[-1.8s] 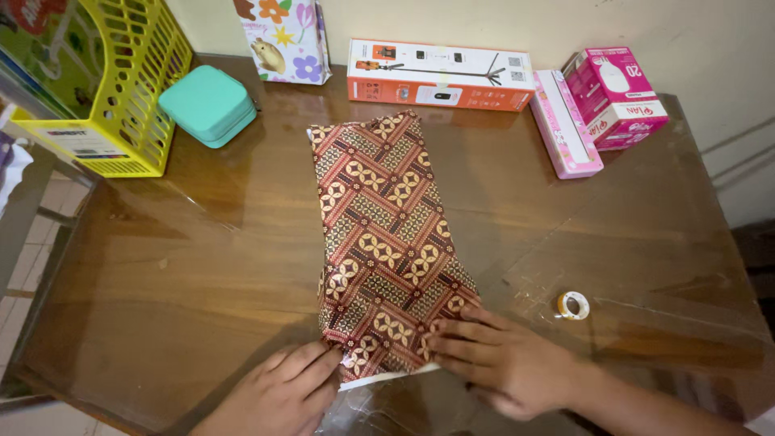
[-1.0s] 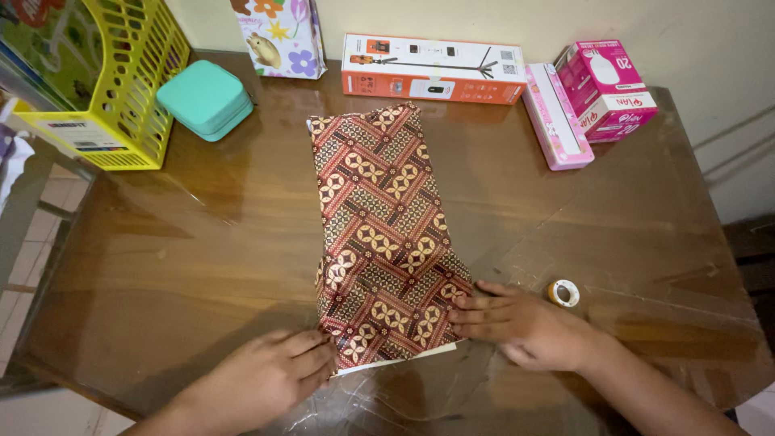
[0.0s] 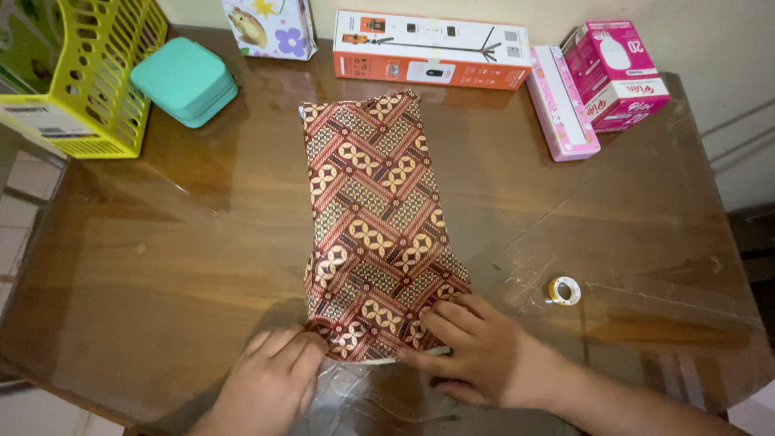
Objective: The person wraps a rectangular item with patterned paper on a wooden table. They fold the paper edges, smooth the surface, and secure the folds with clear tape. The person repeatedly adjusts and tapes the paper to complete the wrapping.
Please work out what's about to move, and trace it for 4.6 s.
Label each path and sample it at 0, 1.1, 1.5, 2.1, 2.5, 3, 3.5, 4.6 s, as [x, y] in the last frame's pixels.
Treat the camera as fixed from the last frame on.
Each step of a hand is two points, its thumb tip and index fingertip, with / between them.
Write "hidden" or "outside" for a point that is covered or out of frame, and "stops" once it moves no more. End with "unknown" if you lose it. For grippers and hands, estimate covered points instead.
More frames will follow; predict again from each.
left hand: [314, 371]/[320, 347] [328, 388]/[343, 364] [293, 383]/[324, 358] [304, 382]/[330, 361] [312, 370]/[332, 350] [311, 345]/[318, 328] [339, 396]/[351, 363] [368, 379]/[375, 346]
right hand: [441, 390]/[403, 344] [455, 398]/[411, 345] [505, 348]/[461, 344] [498, 339]/[464, 338] [499, 341]/[471, 337] [455, 364]/[438, 348] [455, 357]/[436, 340] [464, 338]/[442, 328]

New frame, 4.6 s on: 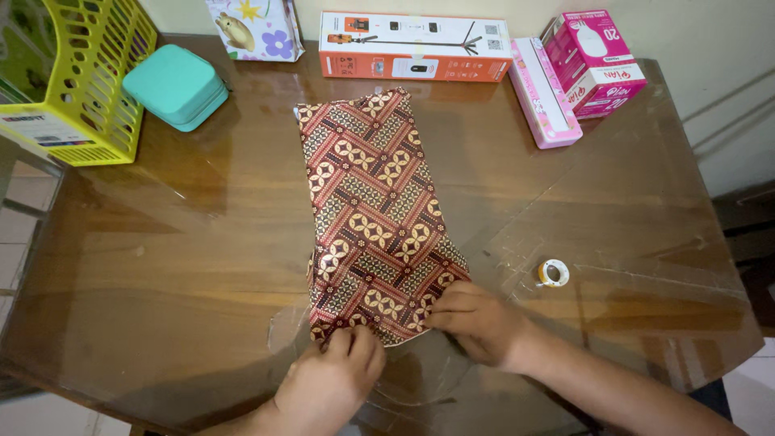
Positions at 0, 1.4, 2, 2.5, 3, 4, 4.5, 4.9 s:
package wrapped in brown batik-patterned paper: [372, 218] [381, 216] [374, 216] [371, 213] [377, 203] [256, 236] [314, 266] [354, 247]
left hand: [359, 373]/[365, 340] [344, 350]/[356, 324] [346, 365]/[366, 331] [366, 349]/[368, 326] [369, 332]/[378, 295] [406, 336]/[400, 311] [408, 344]/[410, 308] [313, 351]/[330, 334]
right hand: [453, 330]/[430, 320] [452, 320]/[472, 271] [460, 341]/[424, 319] [433, 341]/[406, 312] [453, 307]/[433, 289] [331, 366]/[296, 290] [431, 346]/[423, 340] [437, 354]/[425, 344]

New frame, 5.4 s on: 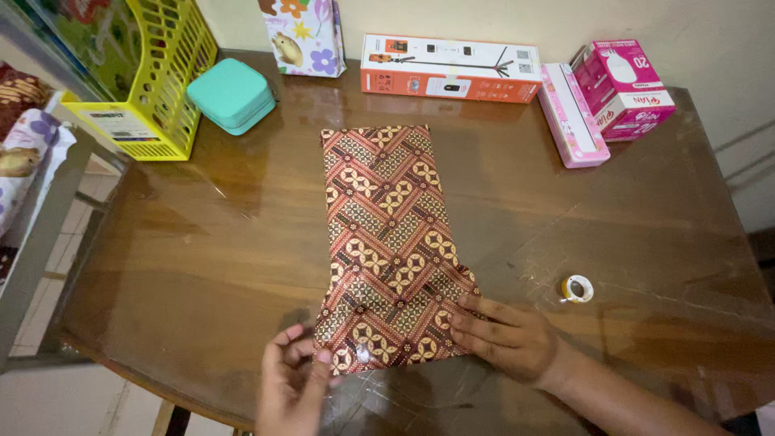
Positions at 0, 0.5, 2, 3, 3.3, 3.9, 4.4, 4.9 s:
package wrapped in brown batik-patterned paper: [387, 247] [383, 243] [391, 229] [417, 223] [410, 215] [402, 220] [402, 216] [413, 218]
left hand: [325, 350]/[309, 326] [347, 370]/[340, 339] [367, 365]/[378, 340] [368, 324]/[364, 312] [361, 316]/[364, 304] [431, 320]/[419, 318] [411, 318]/[427, 295] [384, 316]/[376, 304]
right hand: [464, 339]/[456, 328] [461, 336]/[455, 326] [474, 333]/[456, 319] [490, 319]/[490, 311] [489, 308]/[492, 300] [497, 313]/[485, 309] [492, 302]/[482, 303] [501, 295]/[493, 300]

